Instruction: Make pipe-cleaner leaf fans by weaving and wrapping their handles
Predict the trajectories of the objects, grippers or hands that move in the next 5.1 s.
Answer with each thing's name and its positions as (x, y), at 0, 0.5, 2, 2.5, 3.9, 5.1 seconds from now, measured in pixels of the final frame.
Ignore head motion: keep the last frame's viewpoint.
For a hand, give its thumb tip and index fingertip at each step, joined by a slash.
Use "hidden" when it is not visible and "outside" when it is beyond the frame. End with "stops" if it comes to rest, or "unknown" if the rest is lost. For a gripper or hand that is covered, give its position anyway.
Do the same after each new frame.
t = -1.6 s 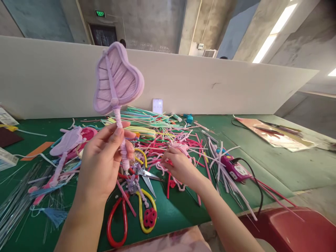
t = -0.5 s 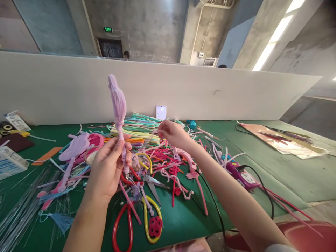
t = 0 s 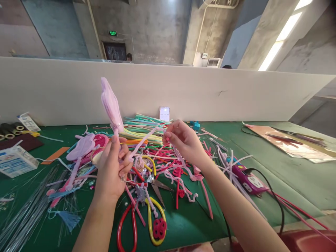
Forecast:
lilac leaf fan with blue tassel: (113, 113) (114, 108) (116, 94) (142, 115) (126, 104) (135, 121)
wavy lilac pipe cleaner: (181, 183) (181, 183) (182, 155) (190, 188) (183, 190) (183, 190)
kinked lilac pipe cleaner: (144, 139) (146, 138) (135, 151) hidden hidden hidden
left hand: (119, 133)/(124, 143) (131, 141)/(128, 145) (123, 122)/(125, 128) (157, 143)/(152, 141) (137, 145)/(139, 132) (128, 124)/(128, 119)
right hand: (165, 133)/(168, 134) (166, 141)/(168, 142) (177, 163)/(182, 176) (176, 184)/(163, 204) (169, 168)/(162, 173) (168, 149)/(165, 151)

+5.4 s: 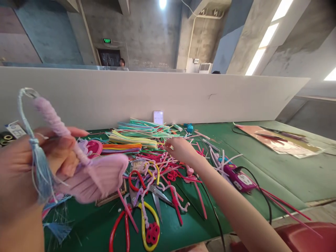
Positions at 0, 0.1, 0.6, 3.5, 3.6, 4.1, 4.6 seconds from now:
lilac leaf fan with blue tassel: (119, 150) (118, 159) (111, 201) hidden (134, 193) (134, 196) (138, 196)
curled lilac pipe cleaner piece: hidden hidden hidden (165, 124) (149, 121) (146, 123) (160, 125)
right hand: (166, 146)/(165, 148) (171, 145)/(171, 147) (123, 159)/(126, 156) (168, 120)/(169, 123) (156, 120)/(159, 123) (158, 115)/(157, 119) (175, 115)/(171, 111)

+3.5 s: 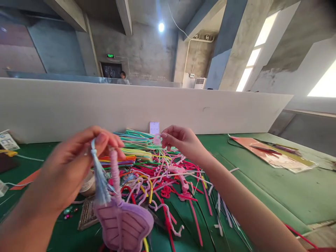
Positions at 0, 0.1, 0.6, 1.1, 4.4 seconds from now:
small pink glue gun: (179, 174) (179, 174) (179, 174) (179, 174) (194, 157)
curled lilac pipe cleaner piece: (158, 140) (140, 138) (136, 141) (150, 143) hidden
right hand: (160, 136)/(162, 139) (147, 137)/(151, 139) (148, 134)/(148, 137) (164, 134)/(162, 130) (198, 167)/(199, 166)

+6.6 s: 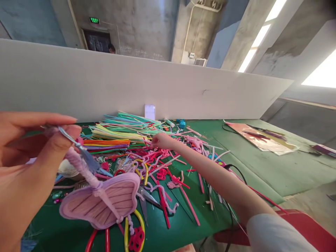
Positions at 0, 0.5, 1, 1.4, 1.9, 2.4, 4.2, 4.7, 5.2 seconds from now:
lilac leaf fan with blue tassel: hidden hidden (84, 219) (81, 224) (85, 224) hidden hidden hidden (70, 210)
straight lilac pipe cleaner: hidden hidden (150, 114) (148, 146) (144, 147) (129, 169) hidden hidden hidden
right hand: (151, 147)/(153, 146) (157, 146)/(144, 134) (141, 109)/(109, 123) (124, 142)/(111, 135) (116, 150)/(119, 146) (114, 145)/(121, 130) (142, 149)/(138, 148) (140, 145)/(139, 145) (135, 148)/(136, 148)

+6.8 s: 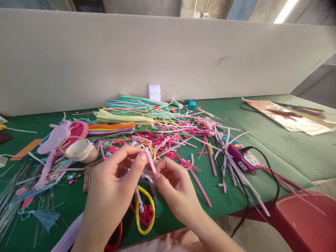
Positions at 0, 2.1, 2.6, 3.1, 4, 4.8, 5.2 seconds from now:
lilac leaf fan with blue tassel: (69, 237) outside hidden hidden outside outside outside
short lilac pipe cleaner piece: (150, 160) hidden (140, 195) (132, 191) (148, 158) (140, 163) (152, 172)
left hand: (148, 155)/(146, 160) (137, 188)/(134, 199) unknown
right hand: (151, 176)/(157, 181) (208, 216)/(195, 236) (142, 200)/(143, 201) (142, 192)/(134, 208) (150, 165)/(149, 164) (148, 180)/(150, 174) (144, 183)/(154, 176)

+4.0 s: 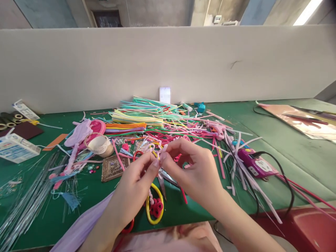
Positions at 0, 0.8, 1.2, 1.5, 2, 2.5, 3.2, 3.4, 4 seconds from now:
lilac leaf fan with blue tassel: (84, 228) (87, 225) (95, 222) (100, 213) (103, 207) (100, 203) (100, 204) (104, 204) (97, 208)
short lilac pipe cleaner piece: (162, 152) (155, 156) (164, 165) (167, 164) (172, 170) (178, 174) (182, 169) (177, 171) (160, 166)
left hand: (162, 158)/(156, 175) (158, 166)/(160, 168) (160, 170)/(162, 171) (160, 169)/(164, 169) (159, 169)/(166, 168) (160, 171)/(170, 171) (166, 171)/(168, 172) (168, 168)/(169, 175) (158, 160)/(157, 161)
right hand: (164, 158)/(163, 157) (162, 170)/(163, 166) (158, 173)/(166, 168) (161, 169)/(170, 169) (162, 177)/(172, 169) (160, 177)/(172, 170) (177, 170)/(172, 172) (175, 172)/(168, 174) (167, 181)/(157, 176)

